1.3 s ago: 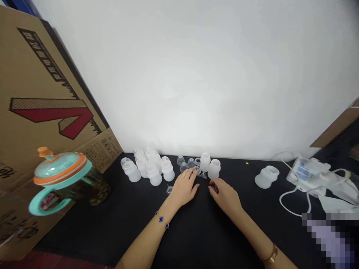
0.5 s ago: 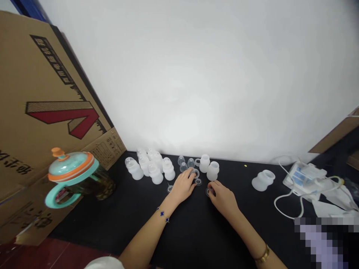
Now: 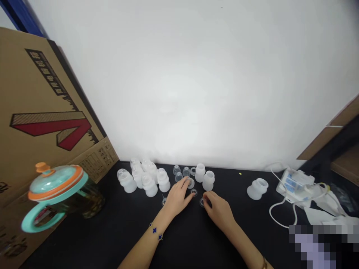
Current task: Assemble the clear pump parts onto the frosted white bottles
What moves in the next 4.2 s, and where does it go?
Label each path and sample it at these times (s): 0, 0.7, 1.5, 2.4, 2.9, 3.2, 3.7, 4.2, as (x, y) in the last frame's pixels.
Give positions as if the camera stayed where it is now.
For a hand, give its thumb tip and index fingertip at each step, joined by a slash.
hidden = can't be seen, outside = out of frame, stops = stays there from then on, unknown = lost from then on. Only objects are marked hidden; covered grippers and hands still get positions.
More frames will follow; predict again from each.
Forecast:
translucent collar ring: (190, 183) (188, 185) (189, 189) (194, 191) (193, 189) (192, 188) (195, 191) (194, 191)
clear valve with thin stem: (203, 202) (213, 191) (215, 192) (211, 194) (213, 195) (213, 195) (210, 196) (207, 195)
left hand: (193, 193)/(192, 181) (195, 188)/(192, 187) (185, 178)/(196, 186) (196, 200)/(194, 186) (188, 182)/(194, 186) (187, 181)/(194, 187) (194, 195)/(195, 185) (191, 184)/(195, 185)
right hand: (206, 200)/(204, 201) (211, 189)/(209, 194) (212, 189)/(208, 194) (212, 195)/(215, 198) (212, 192)/(212, 192) (211, 192)/(210, 195) (210, 195)/(211, 193) (208, 195)/(209, 194)

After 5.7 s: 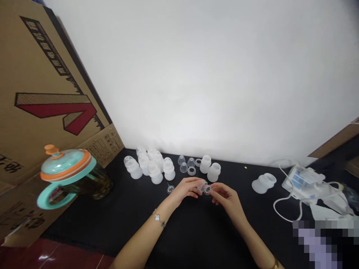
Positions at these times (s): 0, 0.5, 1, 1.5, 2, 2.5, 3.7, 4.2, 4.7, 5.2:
translucent collar ring: (203, 186) (204, 187) (206, 189) (208, 191) (207, 192) (206, 191) (210, 190) (208, 189) (206, 190) (208, 186)
left hand: (203, 181)/(206, 182) (203, 183)/(202, 183) (205, 189)/(203, 185) (205, 186)/(206, 186) (206, 191)/(205, 189) (206, 188)/(205, 189) (207, 190)/(205, 191) (206, 186)/(204, 187) (205, 184)/(204, 186) (209, 191)/(207, 181)

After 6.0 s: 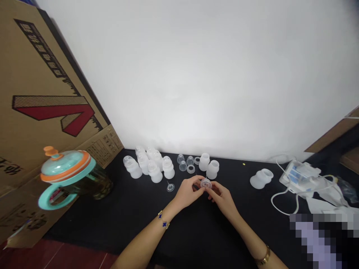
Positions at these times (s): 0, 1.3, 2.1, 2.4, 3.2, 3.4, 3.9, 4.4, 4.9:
right hand: (205, 187)/(204, 185) (205, 189)/(204, 189) (206, 189)/(205, 190) (206, 189)/(205, 190) (206, 189)/(207, 192) (206, 189)/(207, 191) (207, 189)/(207, 192) (207, 187)/(206, 184) (205, 186)/(205, 185)

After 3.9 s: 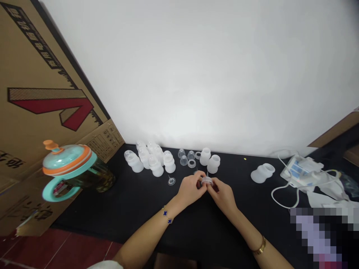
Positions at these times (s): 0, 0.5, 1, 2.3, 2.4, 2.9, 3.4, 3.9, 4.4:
right hand: (207, 183)/(208, 186) (208, 181)/(206, 178) (206, 180)/(205, 179) (207, 181)/(206, 180) (207, 181)/(206, 181) (207, 182)/(206, 182) (207, 182)/(206, 181) (207, 181)/(207, 177) (207, 181)/(207, 176)

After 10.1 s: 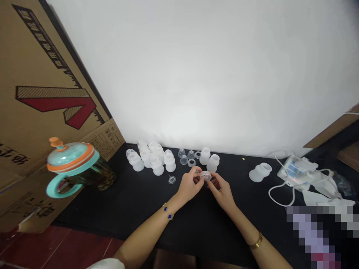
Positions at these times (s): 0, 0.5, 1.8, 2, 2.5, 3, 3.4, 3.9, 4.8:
left hand: (204, 178)/(204, 174) (204, 178)/(208, 169) (203, 179)/(209, 170) (202, 179)/(208, 171) (204, 177)/(207, 171) (202, 178)/(205, 169) (204, 179)/(204, 173) (204, 179)/(205, 177) (205, 178)/(210, 170)

